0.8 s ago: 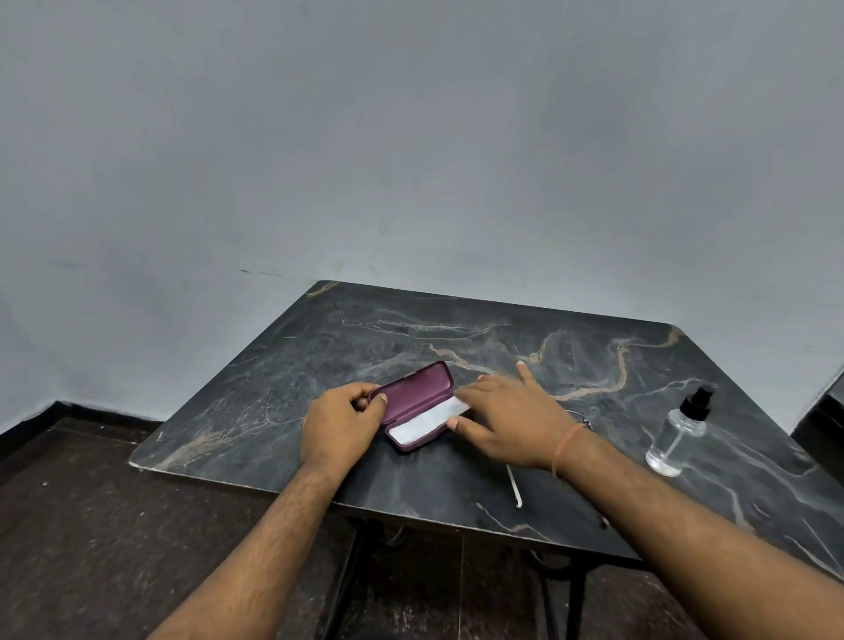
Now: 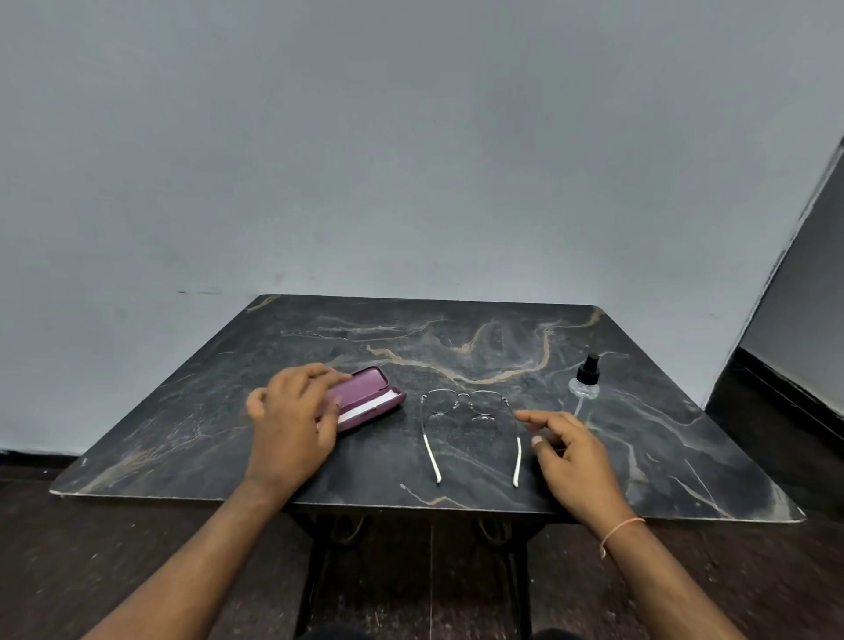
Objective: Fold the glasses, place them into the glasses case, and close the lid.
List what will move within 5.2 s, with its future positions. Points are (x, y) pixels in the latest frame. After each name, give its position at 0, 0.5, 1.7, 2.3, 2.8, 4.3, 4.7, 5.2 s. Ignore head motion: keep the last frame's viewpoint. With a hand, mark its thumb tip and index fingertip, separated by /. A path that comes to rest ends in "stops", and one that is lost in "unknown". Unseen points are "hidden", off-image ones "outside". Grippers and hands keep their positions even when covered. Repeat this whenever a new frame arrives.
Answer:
thin-framed glasses with white temple tips: (467, 416) (467, 415) (462, 417) (463, 409) (453, 402) (372, 411) (356, 409) (324, 397)
left hand: (335, 403)/(347, 381) (410, 421)/(427, 411) (437, 418)/(434, 413) (431, 414)/(434, 408) (435, 399)/(431, 399) (368, 381)/(373, 390) (369, 389)/(368, 401) (334, 379)/(317, 378)
right hand: (536, 441)/(513, 417) (520, 441)/(503, 418) (488, 432)/(483, 425) (473, 418)/(473, 397) (460, 418)/(467, 403) (389, 380)/(390, 372) (373, 395)/(372, 382) (342, 392)/(346, 384)

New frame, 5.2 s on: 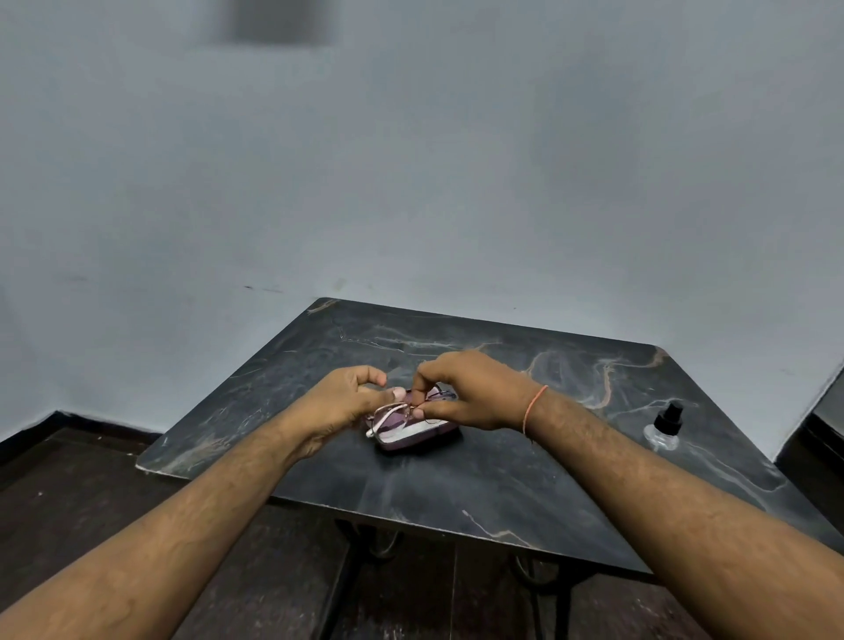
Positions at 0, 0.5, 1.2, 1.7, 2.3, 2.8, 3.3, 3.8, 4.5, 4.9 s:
purple glasses case: (413, 424) (417, 415) (504, 449) (500, 450) (502, 450) (506, 451) (511, 461) (523, 469) stops
thin-framed glasses with white temple tips: (401, 413) (458, 394) (517, 452) (503, 461) (505, 462) (517, 471) (517, 471) (517, 471) hidden hidden
left hand: (409, 396)/(390, 392) (378, 414)/(369, 427) (455, 431)/(451, 428) (454, 433)/(451, 430) (455, 435)/(454, 429) (457, 436)/(457, 428) (459, 444)/(461, 429) (484, 487)/(477, 434) (485, 478)/(479, 456) (482, 485)/(475, 460)
right hand: (417, 410)/(420, 401) (467, 396)/(472, 390) (521, 451)/(527, 447) (504, 459)/(509, 457) (507, 454)/(513, 456) (541, 430)/(541, 405) (553, 447)/(549, 433) (572, 458)/(571, 451) (558, 490)/(562, 479) (554, 494)/(559, 465)

